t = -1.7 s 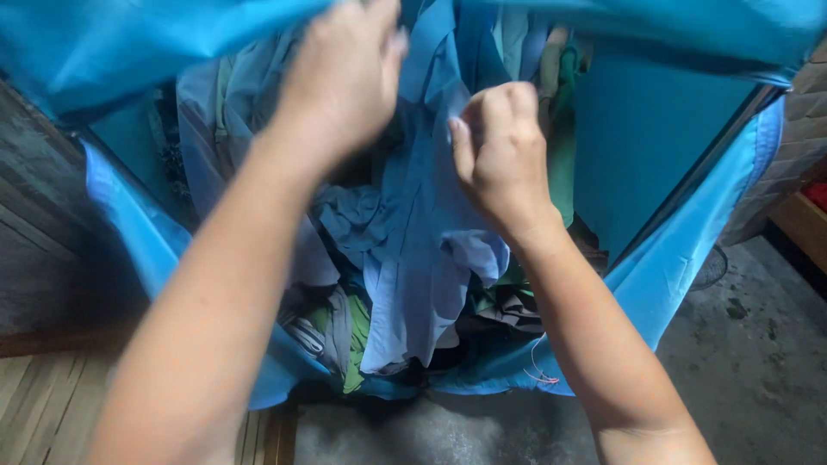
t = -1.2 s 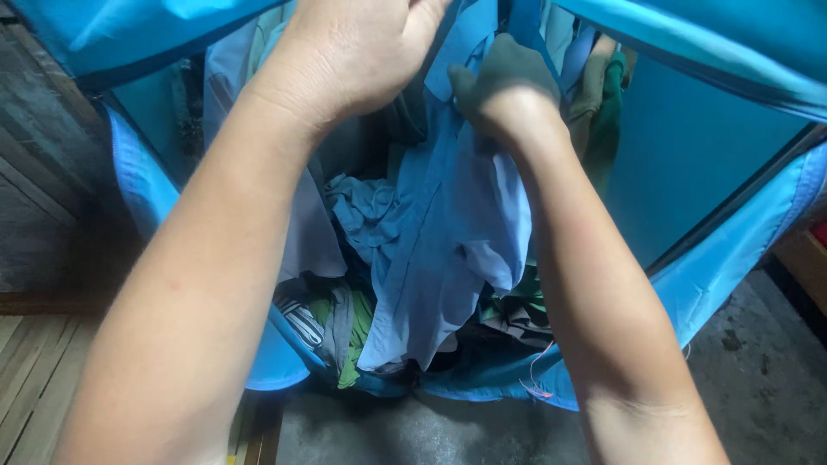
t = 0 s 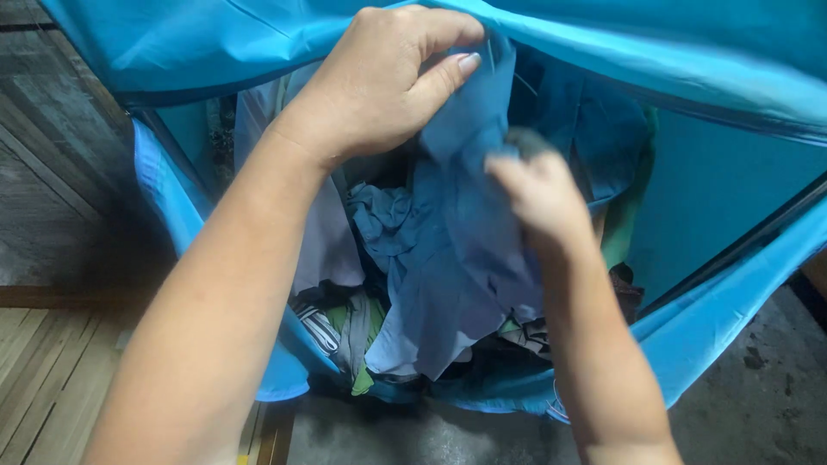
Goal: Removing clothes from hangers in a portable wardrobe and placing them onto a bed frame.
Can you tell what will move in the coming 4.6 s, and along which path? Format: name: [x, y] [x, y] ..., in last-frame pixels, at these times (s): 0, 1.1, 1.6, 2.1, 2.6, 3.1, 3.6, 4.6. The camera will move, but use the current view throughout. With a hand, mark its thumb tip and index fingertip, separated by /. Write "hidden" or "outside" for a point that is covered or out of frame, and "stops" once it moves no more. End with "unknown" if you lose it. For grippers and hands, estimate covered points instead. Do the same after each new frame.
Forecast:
light blue shirt on hanger: [459, 220] [321, 360] [177, 454] outside outside outside outside outside
left hand: [470, 58]/[479, 36] [196, 433]/[211, 391] outside outside outside outside outside unknown
right hand: [498, 171]/[494, 151] [389, 333]/[403, 282] [376, 337]/[358, 320] outside outside outside unknown

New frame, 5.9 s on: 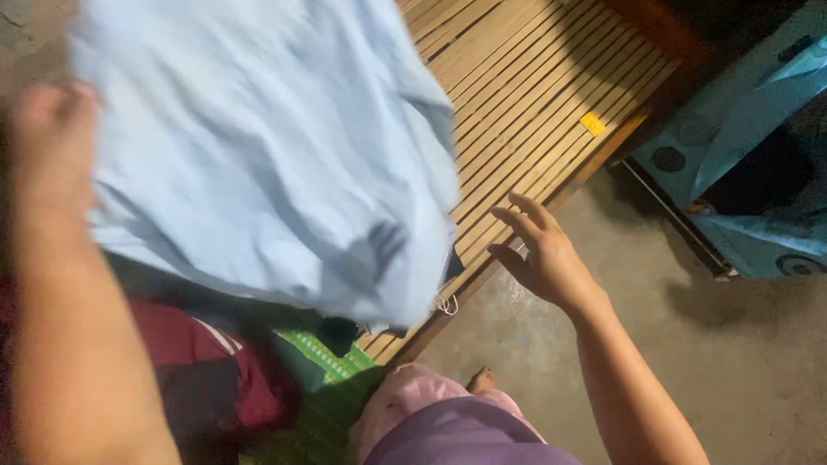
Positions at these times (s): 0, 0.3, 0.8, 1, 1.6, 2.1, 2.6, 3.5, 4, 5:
light blue shirt on hanger: [265, 155] [130, 124] [267, 168] [315, 211] [334, 220] [352, 210] [407, 204] hidden hidden hidden
left hand: [111, 98]/[115, 108] [135, 106]/[129, 113] [334, 247]/[326, 248] [379, 298]/[372, 297] [404, 335]/[401, 335] [399, 335]/[393, 323] [467, 281]/[463, 268] [559, 268]/[561, 256] [735, 153]/[747, 125] outside
right hand: [493, 251]/[495, 209] [471, 255]/[472, 220] [462, 296]/[464, 271] [459, 303]/[462, 292] [461, 321]/[463, 321] [516, 321]/[519, 317] [579, 363]/[584, 354] outside [815, 207]/outside outside

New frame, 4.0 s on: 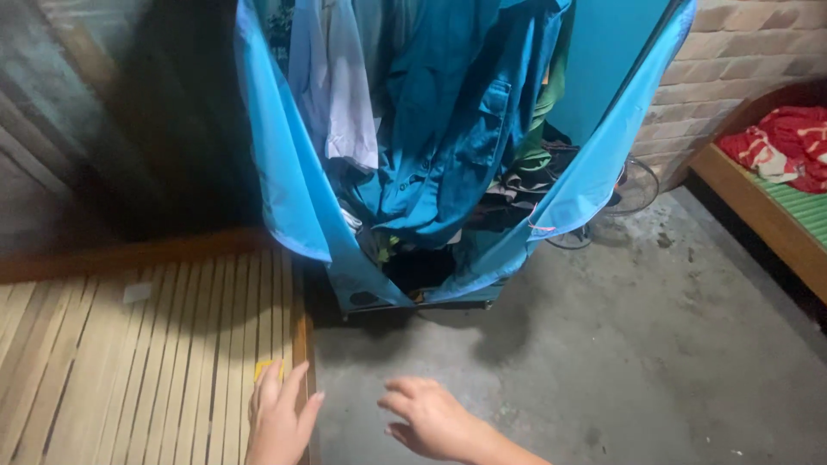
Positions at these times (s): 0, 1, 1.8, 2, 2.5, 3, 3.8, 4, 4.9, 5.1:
dark teal shirt on hanger: [452, 123] [452, 123] [452, 123] [470, 130] [463, 118] [463, 116] [477, 197] [474, 209] [484, 213] [468, 224]
left hand: [320, 399]/[303, 366] [437, 187]/[430, 159] outside outside outside outside [483, 59]/[480, 53] [485, 100]/[469, 106] [463, 139]/[445, 123] [484, 128]/[452, 126]
right hand: [392, 432]/[384, 402] [531, 56]/[551, 17] outside/[539, 5] outside outside outside [577, 155]/[550, 146] [574, 163]/[563, 154] [592, 150]/[587, 146] [593, 128]/[586, 122]

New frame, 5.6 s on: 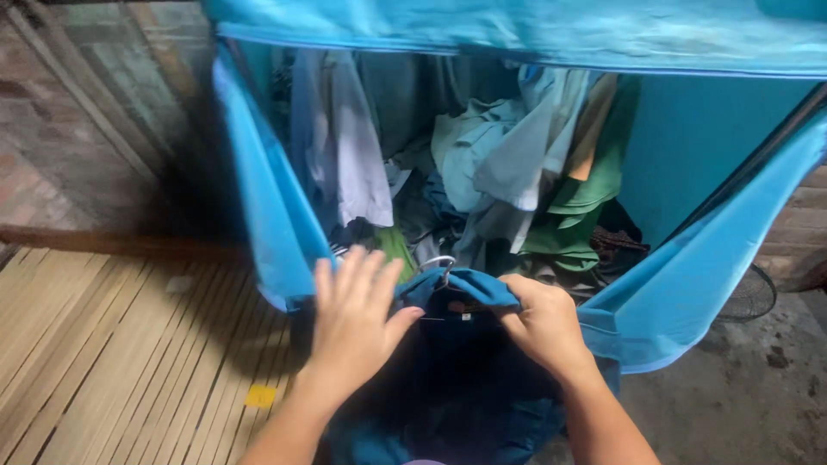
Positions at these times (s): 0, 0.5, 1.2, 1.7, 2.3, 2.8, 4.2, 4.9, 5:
dark teal shirt on hanger: [452, 368] outside outside outside outside outside outside outside outside
left hand: [413, 311]/[392, 263] [307, 396]/[299, 402] outside outside outside outside outside outside outside
right hand: [498, 300]/[494, 284] [384, 426]/[390, 394] outside outside outside outside outside outside outside

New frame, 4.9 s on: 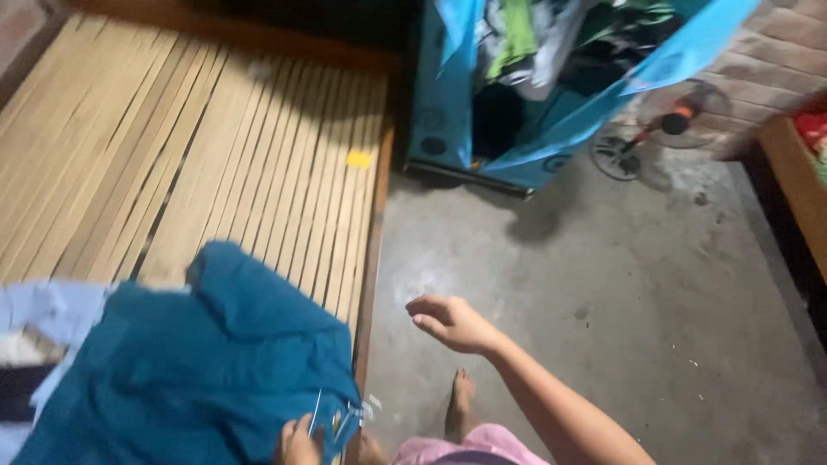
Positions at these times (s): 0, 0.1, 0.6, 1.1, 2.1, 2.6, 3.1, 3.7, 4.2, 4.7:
dark teal shirt on hanger: [194, 375] [238, 330] stops
left hand: [322, 426]/[308, 411] [322, 411]/[307, 396] [419, 288]/[406, 263] [515, 234]/[508, 202] [414, 170]/[403, 148] [555, 29]/outside outside outside outside outside
right hand: [417, 319]/[409, 309] [433, 313]/[425, 301] [544, 274]/[539, 256] [587, 269]/[577, 254] [560, 102]/[560, 85] [583, 72]/[582, 57] [627, 1]/outside outside outside outside

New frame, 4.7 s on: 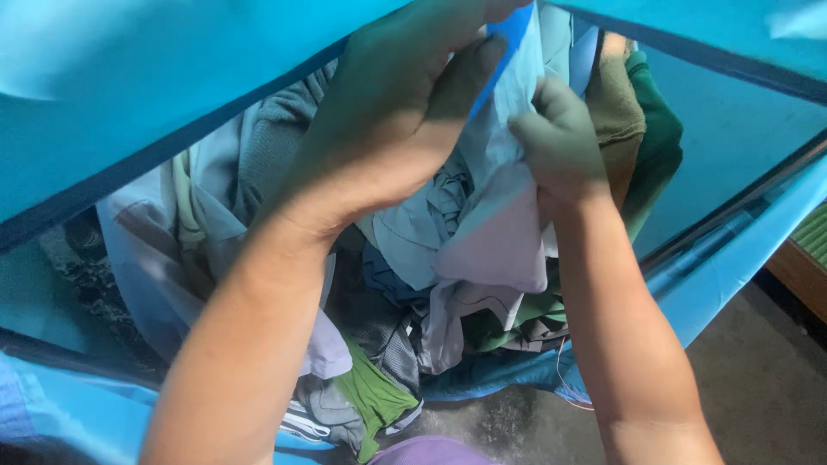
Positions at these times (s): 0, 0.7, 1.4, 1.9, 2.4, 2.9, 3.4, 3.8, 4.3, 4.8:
white shirt with blue collar on hanger: [485, 181] [444, 284] [432, 246] [451, 305] [462, 383] outside outside outside outside hidden
left hand: [485, 59]/[506, 15] [403, 264]/[402, 229] [432, 262]/[448, 251] [519, 406]/[528, 392] outside outside outside outside unknown
right hand: [512, 124]/[500, 94] [477, 324]/[469, 311] [561, 351]/[560, 342] [638, 341]/[638, 331] outside/[692, 458] outside outside outside outside outside

